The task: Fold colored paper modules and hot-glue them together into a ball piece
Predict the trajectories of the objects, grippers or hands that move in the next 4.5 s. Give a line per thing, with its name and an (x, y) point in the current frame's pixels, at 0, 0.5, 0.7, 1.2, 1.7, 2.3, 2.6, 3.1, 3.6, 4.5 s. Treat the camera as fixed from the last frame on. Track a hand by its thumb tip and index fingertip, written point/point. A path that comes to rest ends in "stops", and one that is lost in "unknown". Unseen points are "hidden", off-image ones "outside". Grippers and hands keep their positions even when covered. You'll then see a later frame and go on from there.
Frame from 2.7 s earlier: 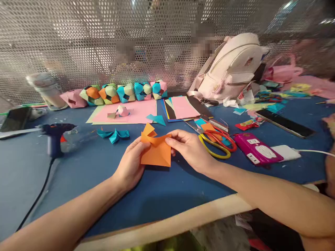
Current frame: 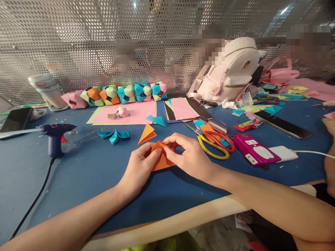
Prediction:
left hand: (164, 148)/(164, 154) (162, 149)/(159, 154) (163, 148)/(158, 156) (163, 148)/(159, 154) (164, 155)/(163, 155) (162, 153)/(161, 156) (162, 153)/(157, 161) (162, 153)/(165, 158) (158, 156)/(165, 157) (166, 154)/(161, 156)
right hand: (166, 148)/(165, 149) (169, 149)/(164, 149) (167, 148)/(164, 150) (167, 148)/(166, 151) (169, 147)/(168, 154) (167, 151)/(167, 153) (166, 151)/(166, 153) (169, 154)/(167, 153) (172, 152)/(166, 159) (166, 153)/(164, 155)

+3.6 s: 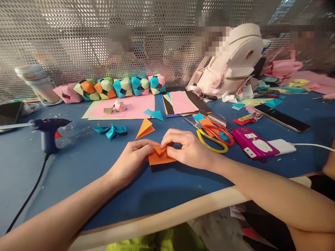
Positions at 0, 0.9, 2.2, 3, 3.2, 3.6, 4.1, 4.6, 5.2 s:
left hand: (156, 150)/(163, 151) (163, 149)/(159, 151) (157, 146)/(160, 147) (161, 151)/(161, 153) (163, 152)/(161, 156) (161, 150)/(158, 156) (159, 148)/(156, 155) (157, 156)/(155, 159) (155, 153)/(155, 155)
right hand: (169, 147)/(164, 153) (164, 148)/(162, 149) (168, 144)/(168, 147) (166, 146)/(167, 151) (165, 148)/(166, 153) (163, 148)/(164, 153) (161, 150)/(159, 147) (165, 153)/(168, 156) (165, 146)/(162, 152)

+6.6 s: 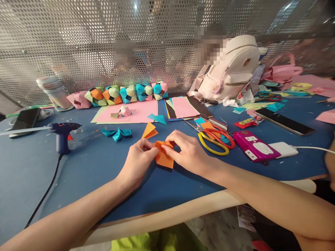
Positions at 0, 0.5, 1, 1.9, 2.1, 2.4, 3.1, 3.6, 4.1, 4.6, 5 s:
orange origami paper being folded: (164, 154) (163, 155) (162, 154) (167, 155) (166, 156) (164, 155) (166, 156) (167, 163) (164, 153) (165, 153) (162, 148)
left hand: (156, 153)/(153, 153) (158, 151)/(153, 151) (157, 149)/(153, 149) (164, 150)/(158, 151) (163, 148)/(159, 151) (161, 149)/(157, 151) (164, 147)/(164, 150) (164, 154)/(164, 159) (160, 147)/(158, 149) (161, 149)/(156, 151) (159, 145)/(152, 148)
right hand: (166, 144)/(170, 149) (167, 146)/(164, 152) (165, 146)/(161, 151) (166, 146)/(163, 148) (166, 146)/(164, 150) (165, 147)/(167, 153) (165, 147)/(164, 150) (162, 147)/(164, 152) (165, 146)/(167, 151) (163, 144)/(161, 151) (163, 140)/(163, 143)

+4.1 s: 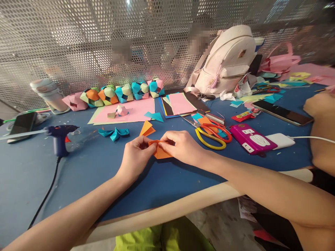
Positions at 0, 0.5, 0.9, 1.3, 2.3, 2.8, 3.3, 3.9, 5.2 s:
orange origami paper being folded: (161, 151) (161, 150) (158, 145) (154, 138) (156, 144) (156, 149) (155, 149) (157, 145) (158, 146)
left hand: (157, 144)/(155, 147) (157, 146)/(153, 149) (155, 143)/(149, 146) (151, 137)/(143, 142) (162, 144)/(155, 143) (161, 146)/(155, 145) (160, 147)/(155, 146) (155, 137)/(155, 144) (157, 140)/(156, 143)
right hand: (161, 143)/(163, 148) (159, 142)/(158, 148) (159, 137)/(159, 141) (152, 146)/(157, 142) (157, 140)/(161, 139) (164, 143)/(160, 147) (160, 142)/(157, 143) (161, 139)/(160, 140) (160, 139)/(159, 144)

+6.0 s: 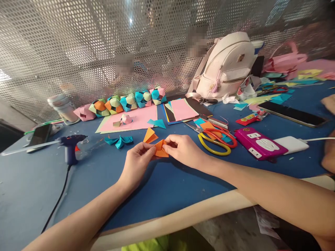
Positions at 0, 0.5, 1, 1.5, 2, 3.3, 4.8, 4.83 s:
orange origami paper being folded: (160, 149) (160, 151) (160, 150) (161, 151) (161, 152) (162, 156) (157, 152) (157, 152)
left hand: (159, 146)/(157, 150) (159, 145)/(164, 146) (158, 144)/(162, 144) (158, 145)/(160, 147) (158, 145)/(159, 149) (161, 148)/(159, 154) (159, 150)/(156, 152) (159, 151)/(156, 152)
right hand: (165, 146)/(168, 151) (164, 144)/(164, 149) (163, 142)/(161, 148) (163, 141)/(161, 149) (162, 143)/(159, 147) (162, 147)/(159, 151) (162, 150)/(168, 155) (162, 150)/(168, 155)

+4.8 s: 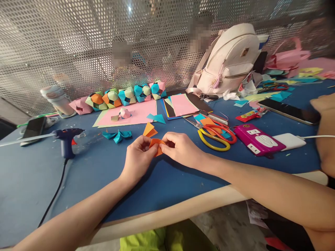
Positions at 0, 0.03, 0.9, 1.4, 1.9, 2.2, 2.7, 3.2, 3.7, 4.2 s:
orange origami paper being folded: (157, 146) (157, 146) (159, 149) (155, 149) (155, 147) (155, 146) (160, 145) (166, 131) stops
teal folded paper module: (123, 135) (123, 135) (123, 135) (123, 135) (123, 135) (123, 135) (123, 135) (123, 135) (129, 134) (129, 129)
left hand: (159, 145)/(155, 147) (159, 145)/(155, 147) (160, 145)/(158, 149) (157, 149)/(157, 147) (156, 145)/(156, 142) (155, 143)/(154, 144) (163, 144)/(157, 146) (122, 132)/(116, 136) (126, 131)/(128, 125) (130, 125)/(134, 122)
right hand: (162, 145)/(168, 150) (162, 145)/(168, 150) (166, 147)/(171, 150) (160, 148)/(166, 152) (163, 143)/(166, 151) (160, 146)/(167, 150) (164, 141)/(170, 147) (170, 129)/(169, 132) (171, 127)/(169, 129) (169, 129)/(167, 132)

